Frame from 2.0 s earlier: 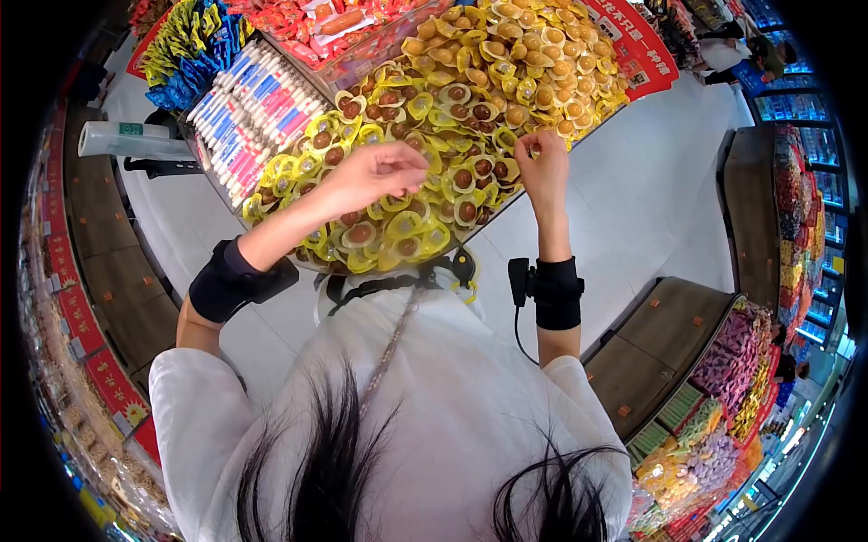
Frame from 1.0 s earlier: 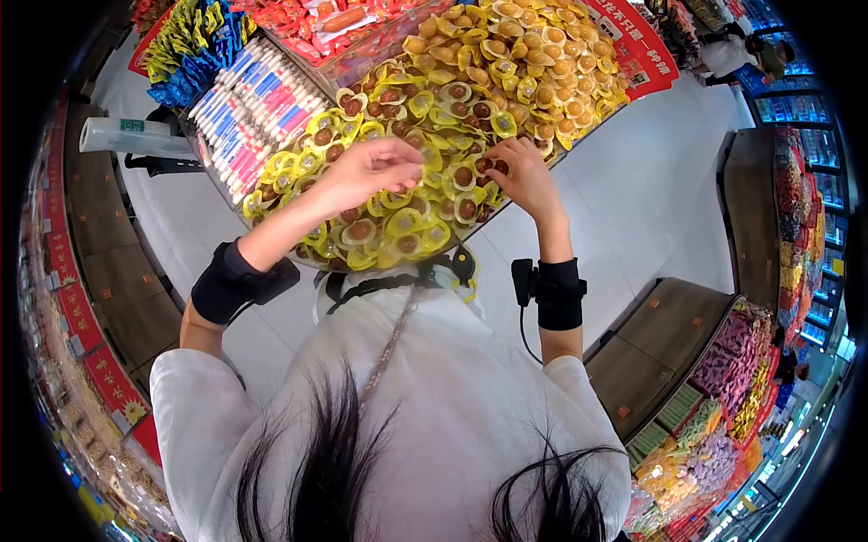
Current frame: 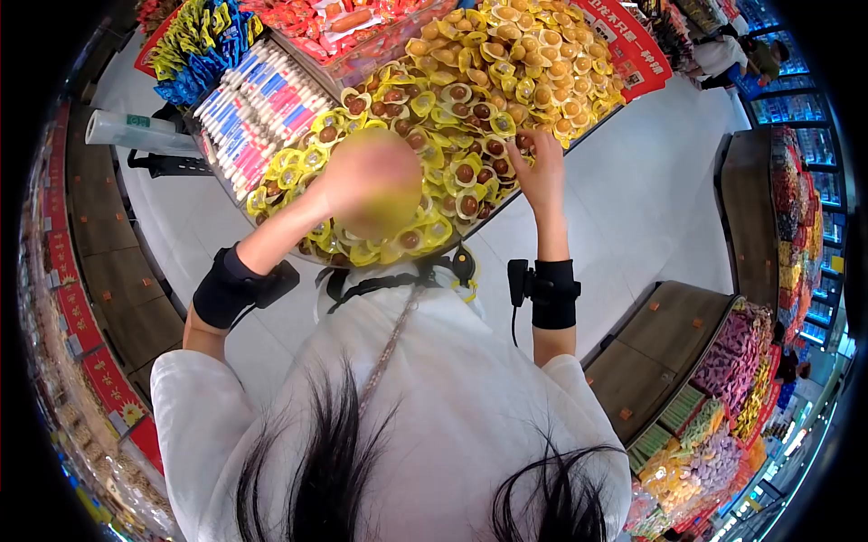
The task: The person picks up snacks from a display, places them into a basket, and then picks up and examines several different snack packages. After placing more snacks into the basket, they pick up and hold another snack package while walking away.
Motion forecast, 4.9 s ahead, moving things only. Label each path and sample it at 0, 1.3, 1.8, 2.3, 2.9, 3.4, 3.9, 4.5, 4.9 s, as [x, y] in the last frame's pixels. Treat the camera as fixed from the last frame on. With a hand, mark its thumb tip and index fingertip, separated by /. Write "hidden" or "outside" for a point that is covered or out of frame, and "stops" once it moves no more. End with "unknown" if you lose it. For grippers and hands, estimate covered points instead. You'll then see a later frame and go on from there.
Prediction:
black plastic shopping basket: [172, 149] [172, 149] [172, 149] [172, 149] [172, 149] [172, 149] [172, 149] [161, 125] [163, 119]
left hand: [403, 170]/[410, 161] [219, 232]/[263, 215] [161, 358]/[183, 337] [150, 400]/[161, 380] [104, 345]/[113, 331] unknown
right hand: [512, 147]/[525, 136] [405, 225]/[397, 205] [275, 340]/[268, 322] [196, 360]/[197, 345] [119, 261]/[127, 261] [99, 224]/[107, 225] [108, 180]/[115, 180] [139, 134]/[148, 135] [138, 132]/[144, 130]

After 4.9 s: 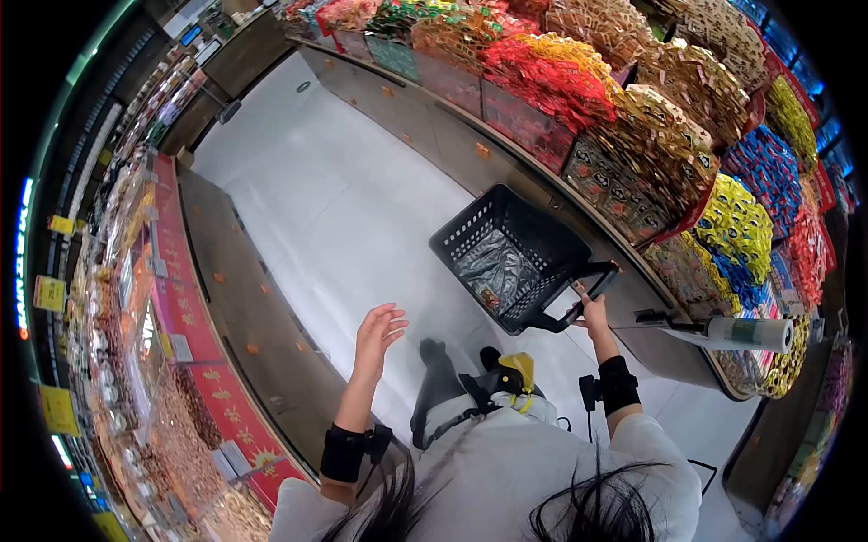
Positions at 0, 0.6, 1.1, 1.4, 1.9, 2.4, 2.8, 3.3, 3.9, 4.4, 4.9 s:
black plastic shopping basket: [507, 259] [484, 244] [469, 232] [467, 229] [469, 227] [466, 219] [471, 241] stops
red and gold snack packet: [488, 297] [488, 297] [488, 297] [488, 297] [488, 297] [488, 297] [488, 297] [488, 297] [488, 297] [488, 297] [457, 302]
left hand: [387, 315]/[394, 306] [301, 237]/[312, 236] [314, 188]/[324, 187] [336, 154]/[346, 155] [334, 124]/[344, 127] [348, 116]/[356, 120] [360, 126]/[367, 131] [375, 149]/[380, 152] [408, 149]/[412, 153] [433, 165]/[438, 167] [439, 170]/[444, 171]
right hand: [584, 295]/[588, 293] [548, 263]/[548, 264] [526, 233]/[522, 238] [518, 232]/[519, 236] [510, 227]/[510, 232] [478, 195]/[489, 188] [434, 204]/[436, 202] [446, 229]/[447, 231] [467, 229]/[468, 229] [466, 253]/[468, 254] [468, 261]/[468, 263]

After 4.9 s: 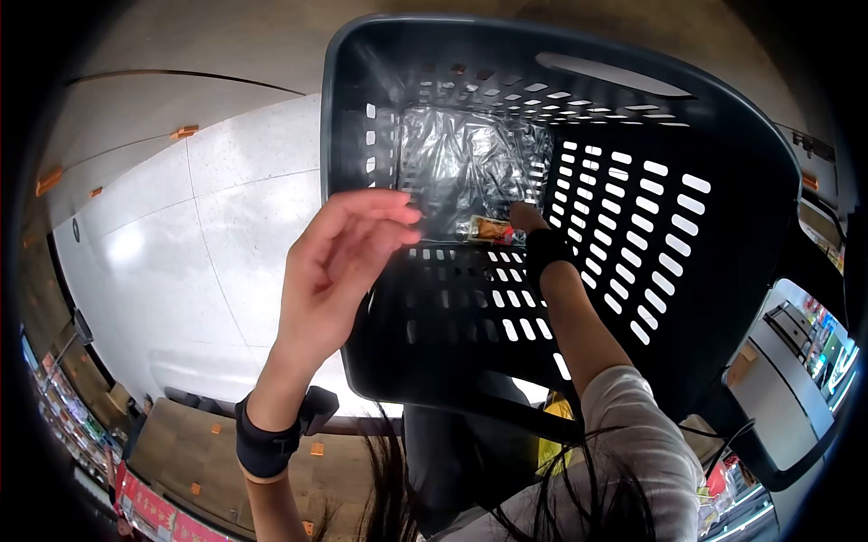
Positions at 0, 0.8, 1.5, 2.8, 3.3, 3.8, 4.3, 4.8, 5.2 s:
red and gold snack packet: [491, 230] [486, 199] hidden hidden hidden hidden hidden hidden hidden
left hand: [386, 233]/[403, 199] [247, 520]/[241, 447] unknown
right hand: [510, 212]/[510, 211] [496, 188]/[498, 181] unknown

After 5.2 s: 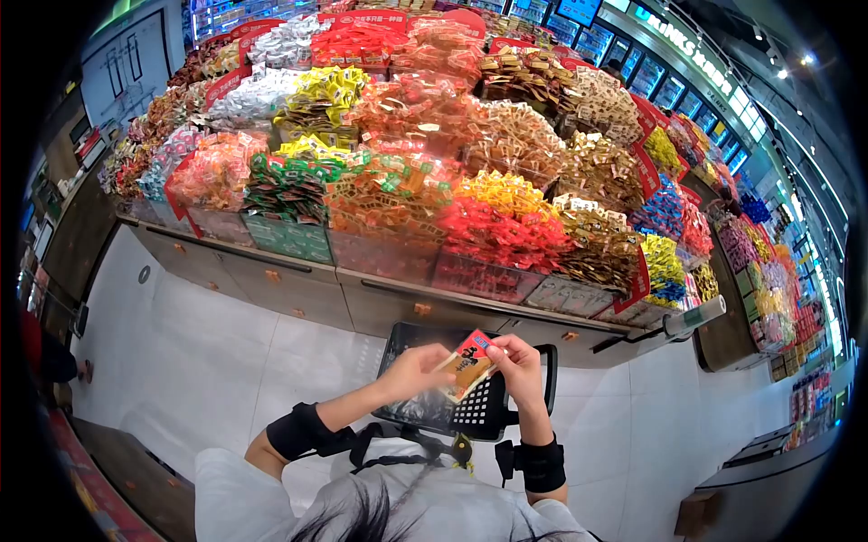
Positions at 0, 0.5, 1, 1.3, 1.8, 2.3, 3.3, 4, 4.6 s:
red and gold snack packet: [468, 364] [460, 345] [462, 359] [470, 366] [449, 372] [405, 418] [422, 482] [591, 506] [650, 502]
left hand: [453, 379]/[455, 367] [451, 365]/[450, 353] [458, 366]/[461, 352] [469, 373]/[470, 359] [449, 381]/[446, 363] [407, 427]/[405, 407] [420, 494]/[420, 471] [584, 517]/[583, 507] [642, 510]/[639, 503]
right hand: [490, 347]/[487, 346] [468, 358]/[463, 341] [473, 365]/[464, 356] [479, 372]/[471, 365] [460, 378]/[454, 364] [414, 426]/[408, 408] [423, 488]/[422, 477] [607, 500]/[603, 496] [669, 495]/[664, 497]

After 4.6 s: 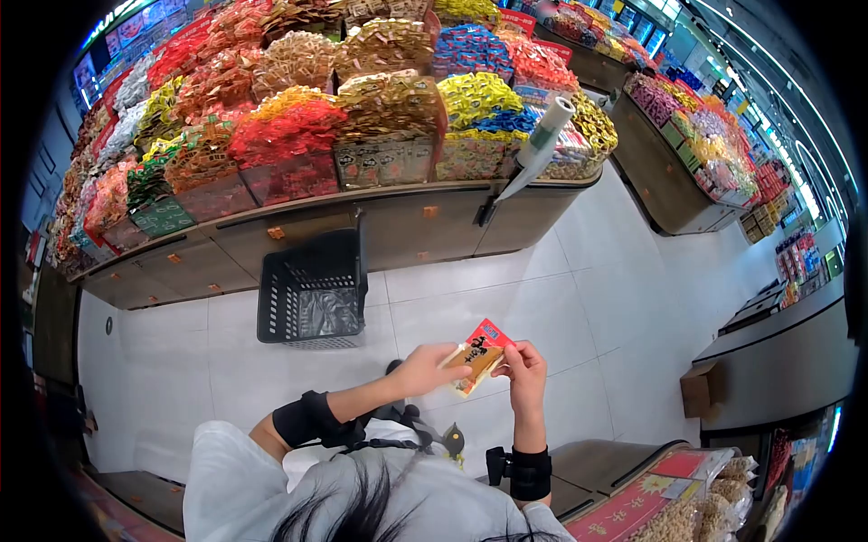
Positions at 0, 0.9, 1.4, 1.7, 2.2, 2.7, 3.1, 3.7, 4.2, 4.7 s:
red and gold snack packet: [477, 358] [592, 219] [648, 204] [669, 192] [664, 168] [657, 137] [653, 122] [647, 111] [626, 86] [606, 72]
left hand: [466, 372]/[467, 362] [579, 220]/[576, 226] [640, 205]/[637, 209] [664, 192]/[662, 196] [665, 169]/[663, 169] [658, 136]/[655, 136] [656, 119]/[651, 118] [649, 107]/[645, 106] [627, 83]/[623, 83] [607, 70]/[603, 70]
right hand: [511, 344]/[504, 350] [615, 217]/[609, 219] [660, 203]/[658, 204] [678, 192]/[676, 193] [673, 166]/[671, 167] [663, 135]/[661, 135] [656, 129]/[653, 130] [651, 117]/[648, 120] [630, 91]/[628, 93] [610, 76]/[609, 78]

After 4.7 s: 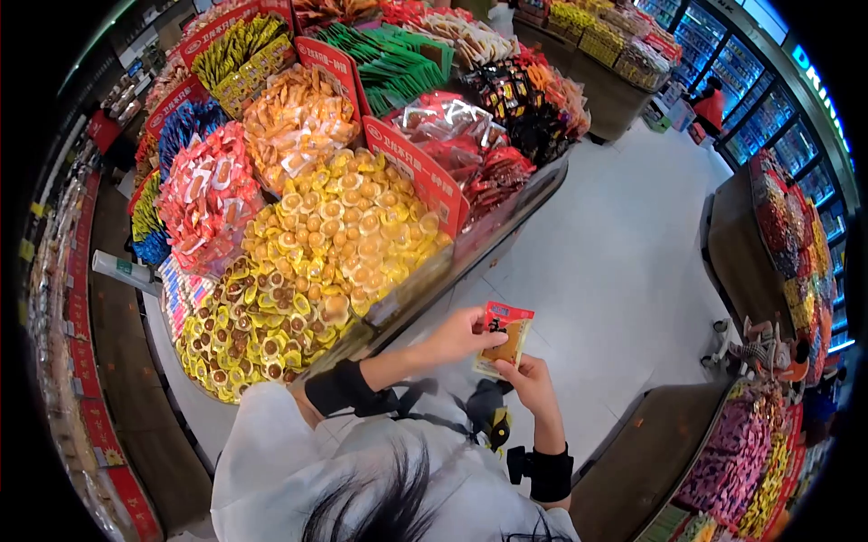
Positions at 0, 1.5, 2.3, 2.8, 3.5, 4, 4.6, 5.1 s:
red and gold snack packet: [503, 339] [614, 77] [606, 51] [583, 37] [525, 9] outside outside outside
left hand: [504, 339]/[506, 323] [605, 65]/[602, 68] [602, 43]/[600, 46] [579, 30]/[577, 34] [519, 4]/[520, 7] outside outside outside
right hand: [499, 363]/[493, 362] [623, 85]/[618, 92] [611, 56]/[610, 61] [587, 41]/[587, 46] [530, 11]/[531, 16] [499, 2]/[499, 6] outside outside

